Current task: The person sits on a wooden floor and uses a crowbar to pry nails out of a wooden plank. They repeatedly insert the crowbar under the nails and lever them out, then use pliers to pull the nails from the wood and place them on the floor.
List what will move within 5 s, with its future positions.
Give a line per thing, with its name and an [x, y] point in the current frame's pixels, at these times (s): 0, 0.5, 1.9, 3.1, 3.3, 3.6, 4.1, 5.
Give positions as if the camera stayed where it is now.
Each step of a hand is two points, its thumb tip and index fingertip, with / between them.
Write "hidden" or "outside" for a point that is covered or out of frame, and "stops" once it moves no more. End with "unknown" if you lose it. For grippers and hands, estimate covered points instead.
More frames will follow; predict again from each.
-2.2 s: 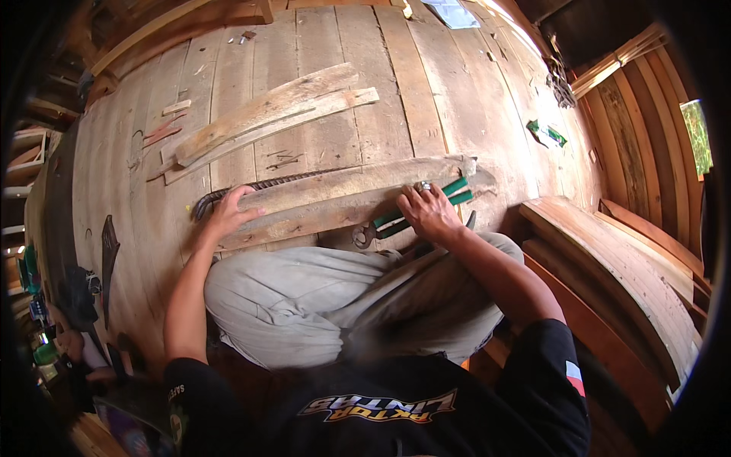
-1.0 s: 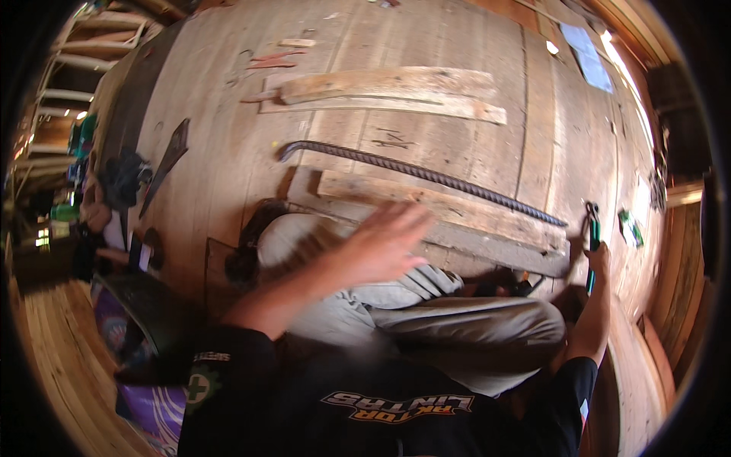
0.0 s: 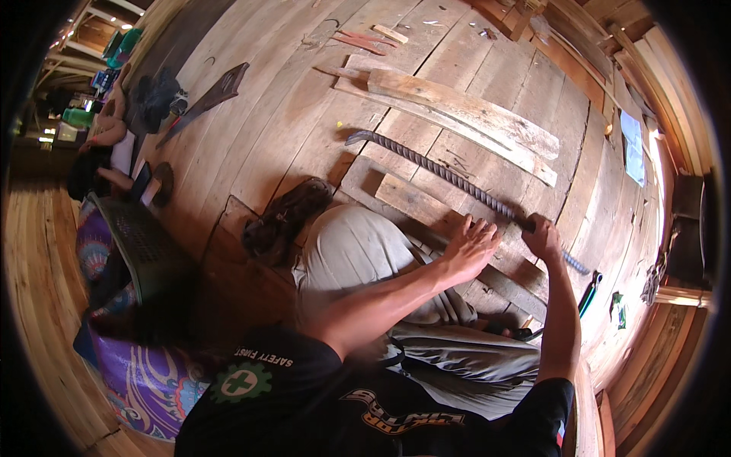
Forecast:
ribbed steel crowbar: [480, 195] [639, 195] [630, 355] [606, 330] [607, 329] [621, 333] [617, 352] [606, 330]
left hand: [480, 249]/[494, 236] [511, 198]/[503, 141] [595, 310]/[592, 303] [578, 316]/[578, 305] [579, 317]/[577, 307] [594, 316]/[597, 308] [574, 312]/[576, 302] [440, 170]/[431, 164]
right hand: [528, 230]/[530, 222] [640, 178]/[645, 173] unknown

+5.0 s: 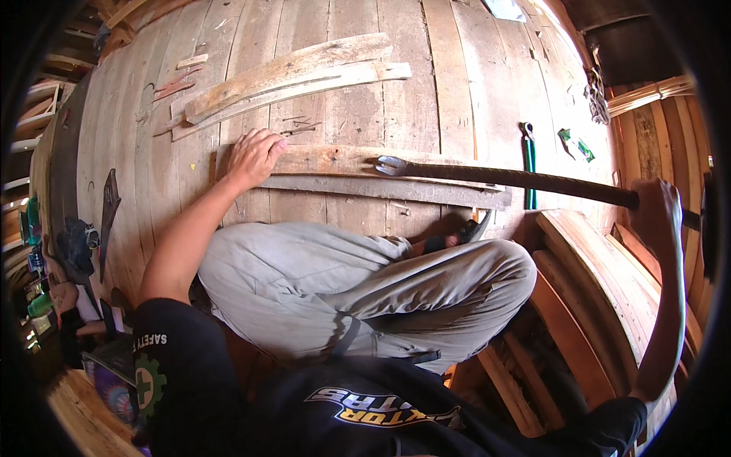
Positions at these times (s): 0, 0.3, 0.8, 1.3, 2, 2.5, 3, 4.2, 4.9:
ribbed steel crowbar: [543, 182] [534, 200] [524, 200] [512, 199] [564, 157] [583, 103] [599, 93] [592, 159] [333, 76]
rusty nail: hidden hidden hidden [382, 170] [307, 123] hidden hidden hidden hidden
left hand: [283, 143]/[278, 143] [280, 147]/[274, 147] [280, 145]/[277, 146] [379, 176]/[390, 154] [298, 121]/[300, 118] [494, 141]/[498, 61] [542, 90]/[514, 95] [562, 122]/[562, 113] [417, 108]/[388, 77]
right hand: [637, 198]/[640, 203] [621, 214]/[627, 219] [588, 211]/[594, 216] [574, 213]/[579, 215] [632, 172]/[635, 174] unknown

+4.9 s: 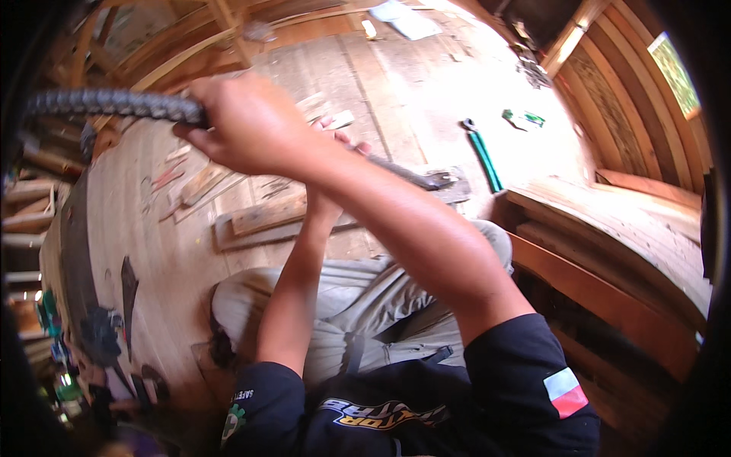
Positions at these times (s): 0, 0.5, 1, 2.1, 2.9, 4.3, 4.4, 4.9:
ribbed steel crowbar: [274, 131] [280, 134] [309, 165] [313, 219] [311, 217] [307, 253] [294, 253] [282, 260]
rusty nail: hidden hidden hidden hidden hidden [448, 191] [445, 192] [421, 219]
left hand: [342, 136]/[319, 122] [92, 55]/[101, 30] unknown
right hand: [180, 133]/[204, 119] [196, 133]/[217, 127] [205, 172]/[209, 171] [232, 240]/[231, 231] [237, 244]/[235, 234] [461, 210]/[457, 207] [461, 211]/[456, 207] [430, 243]/[434, 232]

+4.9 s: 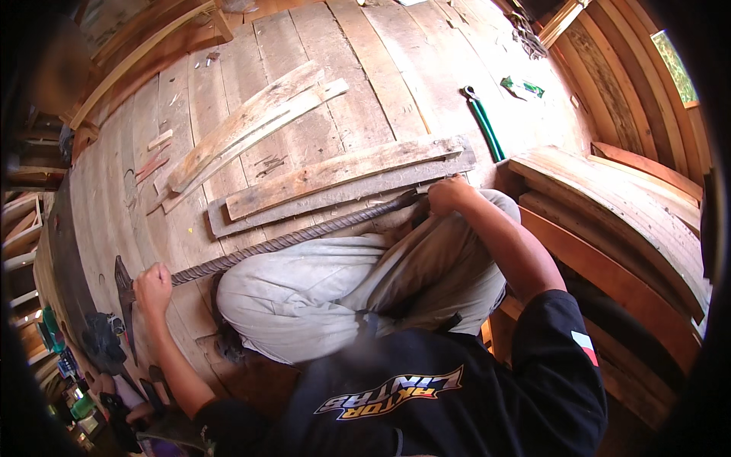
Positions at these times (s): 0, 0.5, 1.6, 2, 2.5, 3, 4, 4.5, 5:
ribbed steel crowbar: [281, 242] [229, 262] [204, 288] [209, 296] [213, 289] [250, 192] [531, 167] [527, 174] [547, 156]
nailed-together wooden planks: [343, 183] [343, 183] [343, 183] [343, 183] [343, 183] [343, 183] [354, 176] [344, 113] [228, 43]
rusty nail: [423, 191] [390, 198] [277, 157] hidden hidden hidden hidden hidden hidden
left hand: [161, 265]/[159, 276] [96, 281]/[96, 294] [92, 306]/[93, 330] [89, 317]/[93, 344] [71, 340]/[65, 349] [265, 307]/[260, 294] [382, 175]/[368, 146] [351, 133]/[331, 94] [246, 61]/[207, 39]
right hand: [433, 215]/[437, 203] [403, 206]/[401, 199] [295, 157]/[296, 154] [304, 252]/[299, 221] [285, 256]/[287, 244] [329, 218]/[336, 209] [560, 139]/[555, 157] [550, 140]/[546, 153] [547, 144]/[535, 163]

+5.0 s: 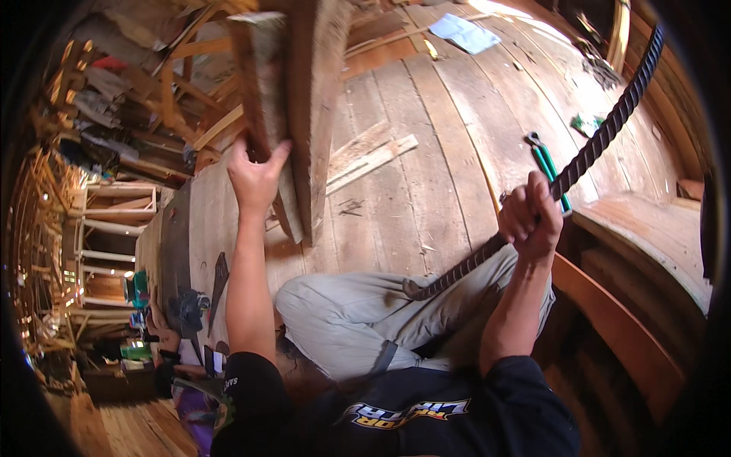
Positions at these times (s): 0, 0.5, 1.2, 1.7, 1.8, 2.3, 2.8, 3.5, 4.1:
ribbed steel crowbar: [548, 197] [472, 180] [253, 201] [222, 152] [229, 154] [252, 171] [251, 175] [249, 171] [335, 151]
nailed-together wooden planks: [291, 120] [256, 167] [325, 204] [330, 203] [354, 201] [407, 217] [417, 221] [410, 224] [399, 228]
left hand: [286, 142]/[264, 127] [224, 178]/[218, 177] [285, 214]/[290, 215] [272, 220]/[279, 210] [300, 218]/[310, 210] [370, 228]/[380, 232] [383, 229]/[390, 236] [391, 233]/[389, 249] [392, 238]/[395, 244]
right hand: [544, 183]/[537, 207] [420, 217]/[443, 219] [171, 85]/[201, 127] [100, 62]/[122, 83] [125, 61]/[146, 89] [222, 127]/[239, 147] [227, 153]/[238, 163] [228, 151]/[242, 158] [326, 132]/[339, 140]

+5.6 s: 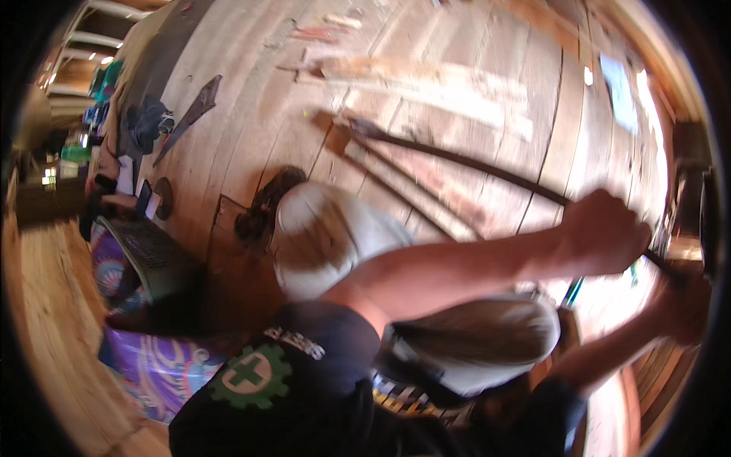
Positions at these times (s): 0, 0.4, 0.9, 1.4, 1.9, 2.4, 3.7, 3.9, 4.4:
ribbed steel crowbar: [531, 186] [534, 225] [500, 224] [501, 225] [501, 226] [510, 241] [553, 241] [563, 230] [545, 230]
left hand: [627, 244]/[618, 240] [601, 277]/[594, 274] [548, 278]/[550, 272] [356, 108]/[371, 96] [342, 128]/[353, 121] [356, 112]/[358, 107] [506, 217]/[510, 201] [495, 194]/[495, 182] [494, 191]/[488, 178]

